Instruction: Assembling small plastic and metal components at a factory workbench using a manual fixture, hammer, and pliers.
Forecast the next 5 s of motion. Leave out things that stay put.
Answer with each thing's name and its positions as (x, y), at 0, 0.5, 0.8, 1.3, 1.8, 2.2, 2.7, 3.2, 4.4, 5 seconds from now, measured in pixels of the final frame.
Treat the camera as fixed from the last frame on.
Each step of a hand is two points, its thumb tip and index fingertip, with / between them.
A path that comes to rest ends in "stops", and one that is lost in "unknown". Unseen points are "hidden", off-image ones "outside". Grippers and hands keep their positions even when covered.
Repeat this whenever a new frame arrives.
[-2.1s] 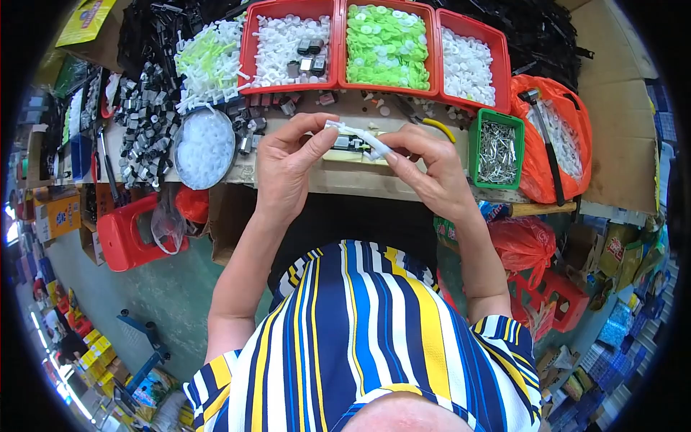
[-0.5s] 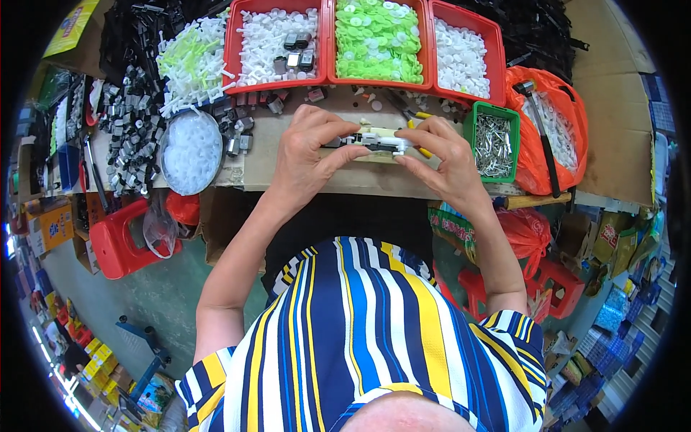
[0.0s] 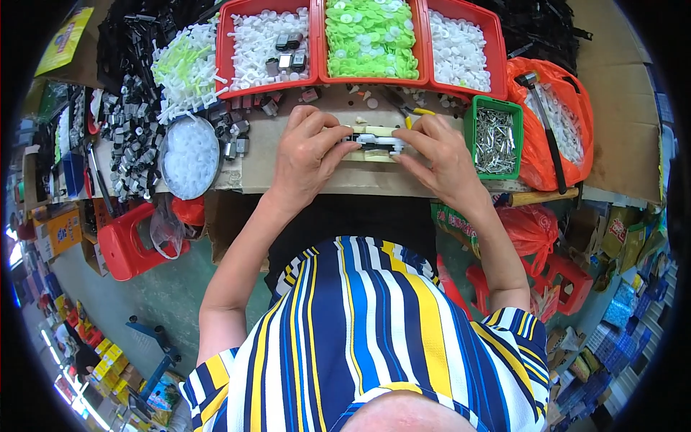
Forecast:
hammer with black handle: (548, 132) (548, 132) (548, 132) (548, 132) (548, 132) (548, 132) (548, 132) (548, 132) (450, 148) (435, 151)
black plastic housing cover: hidden hidden hidden hidden (524, 50) (414, 120) (367, 137) (343, 140) (372, 139) (366, 138)
left hand: (351, 146)/(348, 130) (364, 144)/(366, 135) (361, 147)/(363, 137) (357, 147)/(358, 135) (352, 138)/(354, 125) (381, 114)/(379, 85) (310, 117)/(307, 102) (319, 139)/(315, 127) (348, 155)/(353, 137) (353, 162)/(352, 144)
right hand: (402, 159)/(403, 135) (394, 157)/(397, 135) (397, 159)/(396, 139) (515, 43)/(509, 33) (528, 35)/(532, 28) (416, 115)/(409, 104) (377, 153)/(376, 125) (361, 153)/(356, 131) (450, 153)/(452, 147) (411, 161)/(423, 156)

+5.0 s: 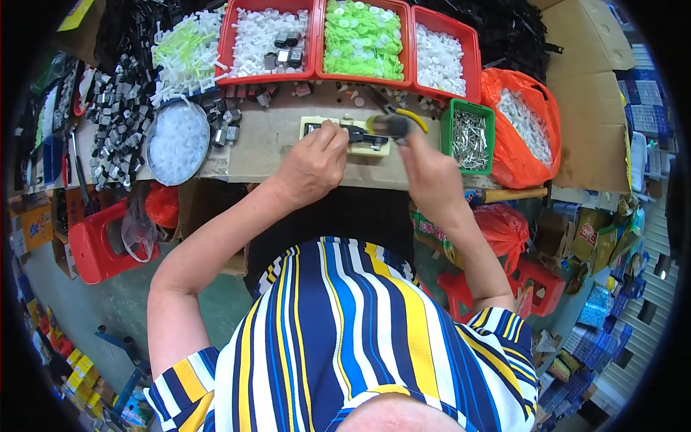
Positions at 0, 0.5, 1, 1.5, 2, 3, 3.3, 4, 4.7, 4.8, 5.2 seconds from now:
hammer with black handle: (416, 146) (399, 137) (390, 139) (415, 154) (439, 175) (518, 144) stops
yellow-handled pliers: (395, 111) (395, 111) (395, 111) (395, 111) (395, 111) (394, 113) (401, 122) (394, 160) (359, 153) (335, 144) (233, 103)
black plastic housing cover: (352, 134) (327, 130) (322, 130) (336, 131) (356, 134) (357, 129) (340, 134) (346, 148) (274, 209) (241, 219) hidden
left hand: (338, 156)/(339, 139) (349, 174)/(352, 146) (345, 173)/(352, 152) (322, 162)/(329, 149) (340, 150)/(347, 136) (347, 141)/(353, 116) (343, 146)/(339, 121) (356, 151)/(350, 156) (281, 209)/(279, 217) (250, 221)/(244, 214) (239, 226)/(236, 208)
right hand: (394, 154)/(405, 150) (358, 134)/(375, 129) (344, 136)/(364, 130) (372, 146)/(392, 143) (416, 156)/(433, 159) (405, 140)/(412, 133) (413, 138)/(413, 129) (399, 172)/(400, 169) (376, 173)/(365, 157) (356, 161)/(346, 146) (254, 111)/(259, 109)

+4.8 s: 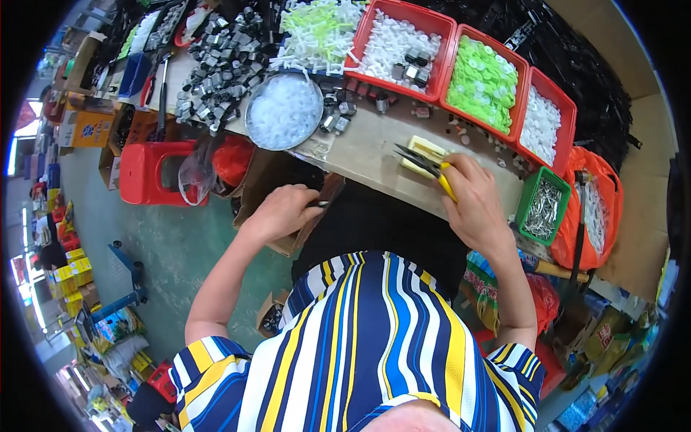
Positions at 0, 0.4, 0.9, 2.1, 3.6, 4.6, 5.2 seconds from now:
yellow-handled pliers: (437, 172) (353, 97) hidden (336, 121) (563, 300) (515, 200) (501, 189)
white plastic part with bracket: hidden hidden hidden hidden (561, 265) (478, 157) (466, 138)
left hand: (324, 210)/(319, 201) (313, 210)/(315, 193) (302, 212)/(306, 194) (325, 221)/(331, 201) (586, 197)/(591, 198) (462, 135)/(469, 128) (468, 157)/(467, 155)
right hand: (446, 193)/(443, 177) (371, 112)/(375, 111) (350, 100)/(354, 100) (356, 130)/(359, 128) (544, 303)/(542, 302) (506, 218)/(504, 219) (489, 199)/(489, 202)

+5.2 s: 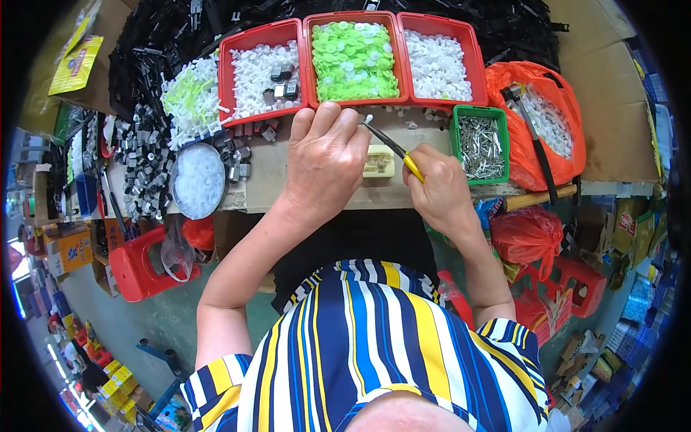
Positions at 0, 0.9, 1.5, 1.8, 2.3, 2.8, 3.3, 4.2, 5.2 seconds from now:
yellow-handled pliers: (406, 158) (414, 160) (435, 161) (426, 160) (415, 162) stops
white plastic part with bracket: (367, 120) (364, 135) (364, 135) (364, 135) (356, 132) (351, 144) (338, 169) (453, 124) hidden
thin white plastic rod: hidden hidden hidden hidden (239, 171) (281, 160) (310, 168) hidden hidden
left hand: (357, 144)/(354, 143) (196, 180)/(190, 182) (190, 173)/(183, 174) (197, 176)/(189, 176) (230, 166)/(222, 164) (267, 158)/(261, 153) (299, 162)/(291, 158) (298, 141)/(296, 127) (296, 164)/(292, 149)
right hand: (409, 170)/(412, 172) (429, 174)/(424, 172) (444, 177)/(441, 174) (437, 182)/(437, 168) (379, 139)/(371, 124) (359, 147)/(360, 138) (344, 167)/(343, 163) (458, 143)/(450, 133) (446, 79)/(449, 75)

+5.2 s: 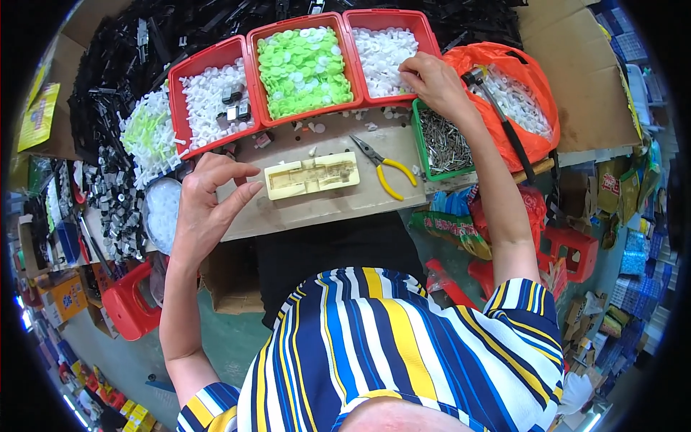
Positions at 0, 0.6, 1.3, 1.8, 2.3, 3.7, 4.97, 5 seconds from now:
black plastic housing base: hidden hidden hidden hidden (288, 129) (299, 173) stops
left hand: (258, 187)/(251, 172) (209, 124)/(207, 115) (270, 17)/(256, 15) (247, 10)/outside (277, 152)/(279, 127) (250, 160)/(246, 146) (105, 137)/(111, 121) (105, 136)/(112, 120)
right hand: (403, 73)/(406, 67) (366, 65)/(365, 59) (360, 72)/(362, 67) (398, 53)/(398, 48) (319, 124)/(308, 98) (337, 185)/(318, 169) (154, 163)/(131, 143) (154, 161)/(131, 142)

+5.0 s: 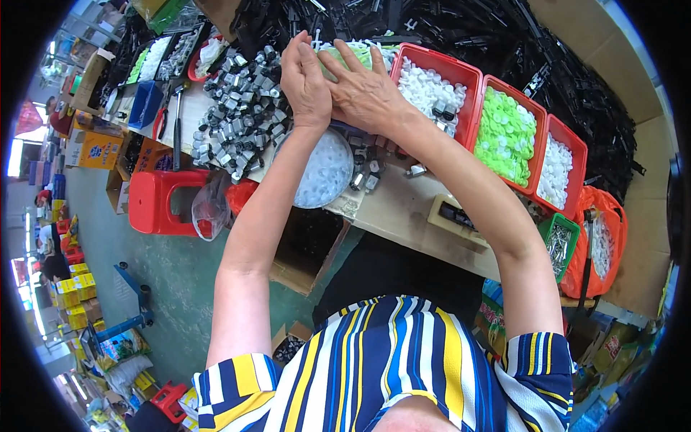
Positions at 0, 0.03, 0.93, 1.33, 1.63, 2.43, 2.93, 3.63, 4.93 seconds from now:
small silver metal cap: (416, 171) (416, 171) (416, 171) (423, 175) (428, 178) (439, 196) (449, 213) (449, 208) (446, 208)
left hand: (301, 43)/(306, 34) (301, 41)/(307, 32) (306, 41)/(318, 41) (310, 89)/(310, 77) (371, 166)/(372, 147) (434, 203)/(438, 184) (444, 221)/(454, 202) (438, 213)/(442, 196) (430, 213)/(443, 206)
right hand: (323, 105)/(313, 69) (324, 103)/(314, 69) (387, 122)/(382, 95) (417, 174)/(415, 168) (433, 184)/(434, 172) (468, 230)/(473, 220) (454, 227)/(462, 207) (452, 221)/(458, 207) (450, 218)/(453, 204)

